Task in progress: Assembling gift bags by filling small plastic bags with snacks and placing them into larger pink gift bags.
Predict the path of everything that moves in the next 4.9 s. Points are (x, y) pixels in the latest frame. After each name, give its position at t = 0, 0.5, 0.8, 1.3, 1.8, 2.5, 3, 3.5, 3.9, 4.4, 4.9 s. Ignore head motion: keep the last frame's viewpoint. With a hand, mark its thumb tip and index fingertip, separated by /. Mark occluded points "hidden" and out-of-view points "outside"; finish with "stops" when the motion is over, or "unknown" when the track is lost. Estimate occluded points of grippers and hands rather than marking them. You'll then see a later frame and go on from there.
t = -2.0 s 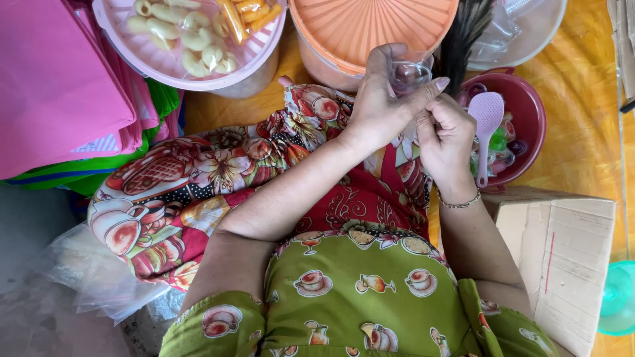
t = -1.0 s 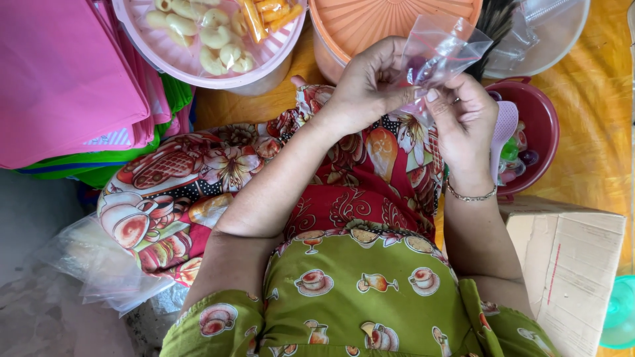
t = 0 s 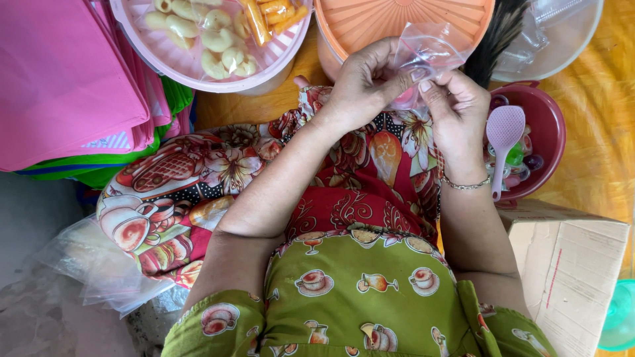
small clear zip bag of jelly cups: (425, 63) (426, 68) (426, 68) (424, 69) (424, 72) (425, 85) (421, 85) (422, 89) (425, 84) (431, 89) (431, 82)
left hand: (422, 73)/(419, 67) (426, 80)/(426, 54) (427, 78)/(423, 70) (426, 79)/(426, 64) (424, 82)/(422, 67) (426, 83)/(428, 74) (429, 89)/(430, 72) (426, 96)/(430, 80) (422, 78)/(426, 67) (436, 111)/(433, 98) (427, 111)/(426, 93)
right hand: (421, 83)/(421, 90) (422, 86)/(420, 88) (420, 88)/(420, 86) (418, 89)/(419, 90) (418, 91)/(418, 95) (419, 101)/(419, 99) (414, 106)/(415, 108) (416, 108)/(416, 112) (416, 117)/(422, 105) (437, 113)/(431, 114) (426, 124)/(431, 108)

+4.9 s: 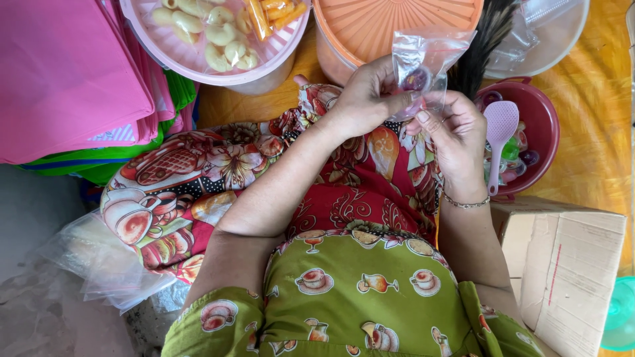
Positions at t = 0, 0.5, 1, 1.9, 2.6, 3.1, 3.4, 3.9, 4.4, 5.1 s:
small clear zip bag of jelly cups: (424, 71) (427, 92) (425, 103) (418, 112) (413, 118) (409, 122) (409, 124) (405, 131) stops
left hand: (420, 100)/(420, 82) (419, 112)/(426, 92) (417, 123)/(432, 101) (421, 104)/(433, 102) (422, 111)/(408, 125) (416, 116)/(405, 126) (408, 120)/(415, 128) (403, 126)/(391, 128) (406, 124)/(391, 128) (401, 119)/(412, 119)
right hand: (420, 112)/(424, 97) (432, 106)/(429, 107) (445, 102)/(449, 94) (444, 107)/(446, 102) (429, 110)/(432, 112) (423, 112)/(425, 114) (428, 112)/(430, 113) (413, 110)/(415, 110) (414, 107)/(417, 110) (406, 102)/(407, 99)

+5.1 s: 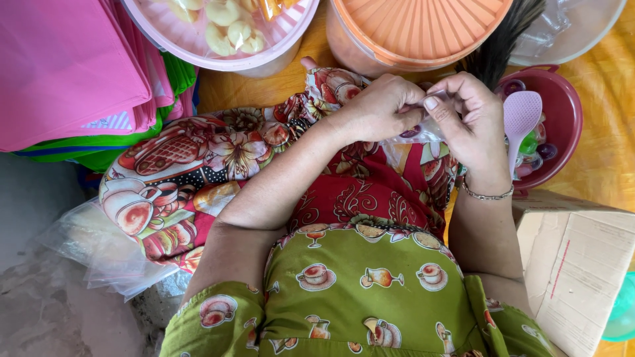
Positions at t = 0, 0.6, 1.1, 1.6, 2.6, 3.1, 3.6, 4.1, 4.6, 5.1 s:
small clear zip bag of jelly cups: (419, 127) (419, 127) (417, 124) (421, 115) (426, 134) (424, 137) (425, 139) (425, 131) (453, 132) (435, 180)
left hand: (419, 112)/(431, 113) (424, 103)/(421, 118) (429, 108)/(416, 122) (423, 90)/(404, 104) (428, 111)/(408, 124) (427, 115)/(413, 129) (426, 116)/(413, 128) (427, 102)/(407, 122) (434, 196)/(437, 97) (446, 165)/(444, 177)
right hand: (427, 96)/(428, 92) (436, 104)/(434, 108) (432, 110)/(434, 113) (432, 108)/(426, 116) (450, 147)/(454, 125) (435, 135)/(435, 147) (441, 150)/(440, 162) (463, 155)/(461, 140) (472, 136)/(461, 152) (454, 151)/(483, 132)

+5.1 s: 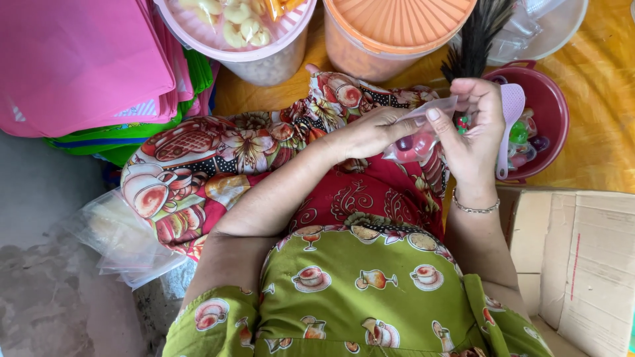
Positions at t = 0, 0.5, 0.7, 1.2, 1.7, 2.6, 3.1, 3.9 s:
small clear zip bag of jelly cups: (419, 133) (412, 135) (413, 136) (410, 133) (398, 133) (391, 125) (390, 120) (387, 120)
left hand: (426, 115)/(428, 132) (415, 115)/(415, 135) (414, 122)/(400, 140) (405, 125)/(399, 136) (395, 117)/(395, 126) (384, 109)/(389, 113) (383, 106)/(387, 109) (380, 105)/(386, 108)
right hand: (432, 103)/(455, 83) (426, 115)/(427, 122) (427, 121)/(432, 126) (443, 121)/(444, 128) (419, 128)/(422, 128) (399, 128)/(409, 109) (386, 140)/(391, 121) (382, 139)/(389, 121)

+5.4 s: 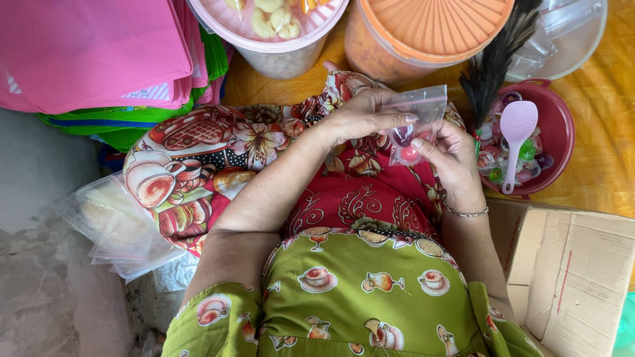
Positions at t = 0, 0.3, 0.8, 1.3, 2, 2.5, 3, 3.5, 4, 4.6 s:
small clear zip bag of jelly cups: (414, 126) (413, 125) (405, 125) (401, 113) (394, 81) (392, 92) (390, 97) (388, 98) (399, 103) (393, 86)
left hand: (416, 121)/(415, 109) (420, 108)/(423, 116) (420, 117)/(424, 120) (414, 99)/(422, 101) (387, 66)/(397, 67) (384, 83)/(390, 84) (382, 85)/(391, 89) (383, 85)/(389, 91) (402, 91)/(397, 93) (390, 74)/(391, 78)
right hand: (412, 138)/(417, 129) (418, 135)/(418, 126) (405, 133)/(404, 120) (399, 120)/(403, 113) (407, 111)/(405, 97) (399, 107)/(398, 96) (395, 105)/(394, 99) (386, 104)/(389, 98) (407, 92)/(410, 95) (415, 88)/(402, 77)

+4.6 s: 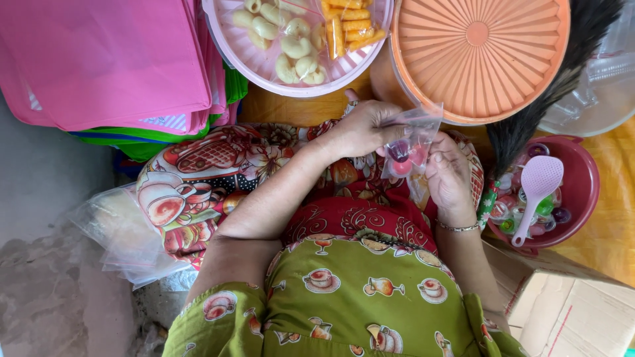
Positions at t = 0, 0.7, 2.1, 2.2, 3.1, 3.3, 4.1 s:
small clear zip bag of jelly cups: (410, 144) (471, 60) (449, 46) stops
pink fabric gift bag: (113, 50) (113, 50) (113, 50) (113, 50) (113, 50) (113, 50) (160, 74)
left hand: (408, 133)/(409, 136) (367, 171)/(366, 150) (366, 166)/(363, 129) (367, 167)/(363, 137) (222, 107)/(216, 102) (231, 122)/(227, 129) (166, 79)/(163, 86)
right hand: (433, 148)/(421, 130) (481, 51)/(475, 69) unknown

